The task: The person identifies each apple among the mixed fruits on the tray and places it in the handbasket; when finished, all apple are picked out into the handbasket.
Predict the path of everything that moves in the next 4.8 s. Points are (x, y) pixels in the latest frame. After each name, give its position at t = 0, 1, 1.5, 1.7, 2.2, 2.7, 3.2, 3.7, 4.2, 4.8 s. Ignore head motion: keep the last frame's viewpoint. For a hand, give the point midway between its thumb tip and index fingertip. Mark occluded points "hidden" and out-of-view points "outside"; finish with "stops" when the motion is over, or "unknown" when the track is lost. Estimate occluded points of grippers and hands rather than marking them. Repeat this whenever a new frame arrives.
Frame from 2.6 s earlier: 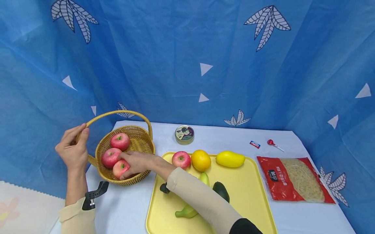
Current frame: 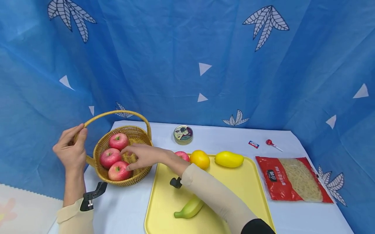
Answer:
red apple: (182, 157) (182, 157) (182, 157) (182, 157) (179, 161) (178, 161) (177, 162) (175, 161) stops
right hand: (121, 164) (153, 161) (170, 154) (172, 156) (174, 161) (174, 163) (172, 163) (170, 162) stops

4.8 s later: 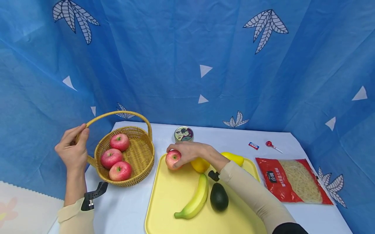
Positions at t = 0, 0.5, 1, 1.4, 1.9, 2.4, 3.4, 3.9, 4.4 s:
red apple: (174, 160) (172, 160) (169, 160) (166, 157) (162, 154) (156, 155) (139, 157) (134, 160) (134, 163)
right hand: (169, 161) (167, 161) (164, 161) (160, 159) (156, 157) (148, 157) (132, 159) (129, 163) (127, 166)

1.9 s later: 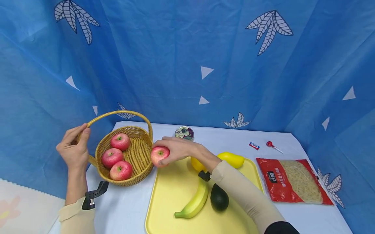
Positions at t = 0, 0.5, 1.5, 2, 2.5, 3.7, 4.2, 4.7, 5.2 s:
red apple: (161, 156) (154, 157) (138, 158) (134, 161) (133, 164) (130, 167) (130, 167) (128, 168) (126, 169)
right hand: (154, 158) (147, 158) (131, 160) (128, 163) (126, 166) (124, 170) (123, 169) (121, 168) (119, 170)

